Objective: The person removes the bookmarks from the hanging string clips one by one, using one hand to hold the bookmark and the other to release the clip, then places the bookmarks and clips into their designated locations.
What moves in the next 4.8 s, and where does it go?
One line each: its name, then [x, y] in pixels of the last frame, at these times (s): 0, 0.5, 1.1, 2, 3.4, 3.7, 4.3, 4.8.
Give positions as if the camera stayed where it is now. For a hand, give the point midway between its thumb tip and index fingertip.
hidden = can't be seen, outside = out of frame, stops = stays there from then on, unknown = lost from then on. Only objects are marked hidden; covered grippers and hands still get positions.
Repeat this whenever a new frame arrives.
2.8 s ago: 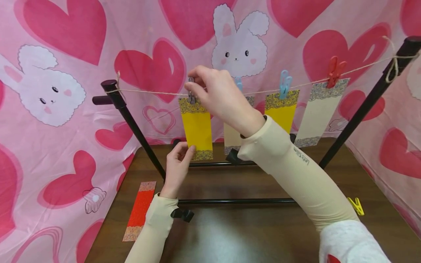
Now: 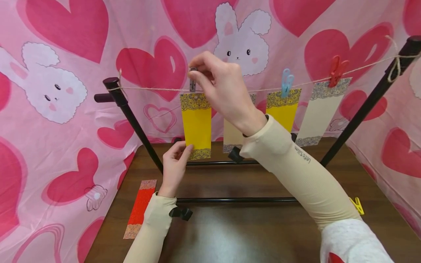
yellow bookmark with patterned ends: [197, 126] [196, 127] [197, 128] [197, 130] [200, 135] [200, 136] [199, 138] [199, 140]
gray clothespin: [193, 80] [194, 79] [204, 84] [215, 92] [233, 108] [240, 111] [251, 117] [256, 121]
left hand: [191, 145] [190, 146] [191, 147] [191, 150] [193, 155] [194, 155] [194, 157] [193, 159]
right hand: [189, 71] [189, 71] [201, 80] [211, 90] [233, 107] [240, 110] [252, 115] [257, 120]

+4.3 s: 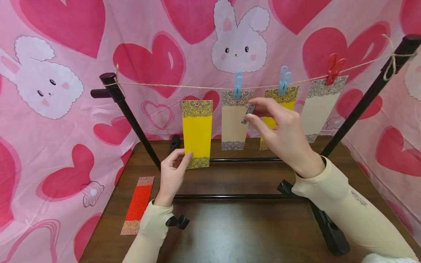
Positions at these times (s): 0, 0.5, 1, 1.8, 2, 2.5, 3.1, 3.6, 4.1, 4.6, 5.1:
yellow bookmark with patterned ends: [197, 135] [197, 138] [197, 140] [194, 144] [195, 145] [195, 147] [190, 149] [181, 152] [176, 155] [173, 158] [171, 161]
gray clothespin: [248, 114] [253, 118] [257, 122] [270, 130] [273, 134] [281, 140] [286, 148] [295, 153] [302, 156] [310, 159] [317, 163]
left hand: [191, 154] [190, 156] [190, 159] [188, 162] [189, 163] [188, 164] [184, 167] [176, 170] [172, 173] [168, 175] [166, 178]
right hand: [249, 112] [254, 117] [259, 121] [274, 130] [276, 133] [284, 139] [290, 147] [299, 151] [307, 153] [316, 157] [324, 160]

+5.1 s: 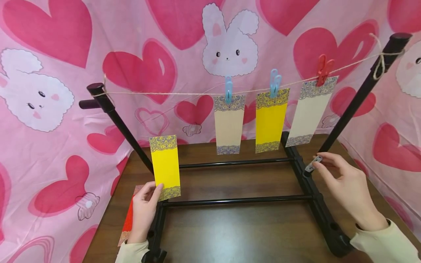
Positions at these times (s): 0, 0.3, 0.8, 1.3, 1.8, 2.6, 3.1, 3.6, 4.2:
yellow bookmark with patterned ends: [166, 168] [165, 170] [160, 172] [155, 175] [149, 178] [140, 187] [136, 197] [132, 202] [132, 207]
gray clothespin: [313, 164] [316, 166] [325, 170] [333, 172] [339, 173] [344, 174] [345, 177] [346, 178] [348, 180]
left hand: [161, 186] [159, 187] [154, 190] [149, 193] [141, 195] [132, 204] [126, 214] [121, 219] [120, 224]
right hand: [320, 161] [324, 163] [332, 168] [340, 169] [346, 169] [351, 171] [352, 175] stops

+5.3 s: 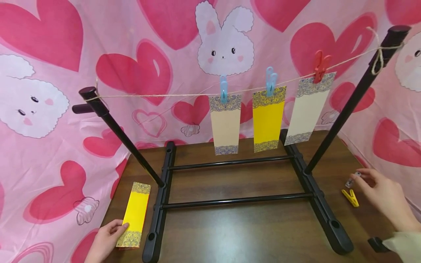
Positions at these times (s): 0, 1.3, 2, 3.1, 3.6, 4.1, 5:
gray clothespin: [352, 180] [348, 191] [344, 198] stops
left hand: [125, 227] [122, 232] [120, 230] [127, 217] stops
right hand: [359, 176] [352, 185] [347, 189] [341, 192] [339, 194] [341, 194] [346, 184]

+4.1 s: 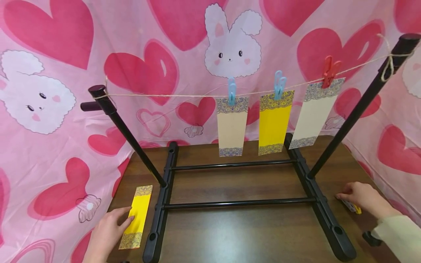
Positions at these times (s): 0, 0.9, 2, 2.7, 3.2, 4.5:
left hand: [129, 217] [130, 215] [138, 210] [143, 205] [148, 202] [166, 191]
right hand: [344, 200] [349, 190] [338, 189] [329, 185] [320, 181] [311, 179]

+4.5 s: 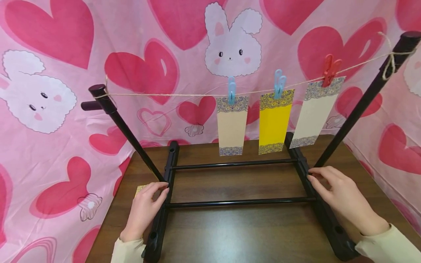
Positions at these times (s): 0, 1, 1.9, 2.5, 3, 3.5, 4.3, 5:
left hand: [166, 190] [182, 187] [194, 181] [200, 176] [206, 172] [211, 165] [220, 154] [224, 149]
right hand: [312, 178] [309, 177] [305, 170] [297, 165] [290, 158] [285, 151] [274, 134] [252, 109]

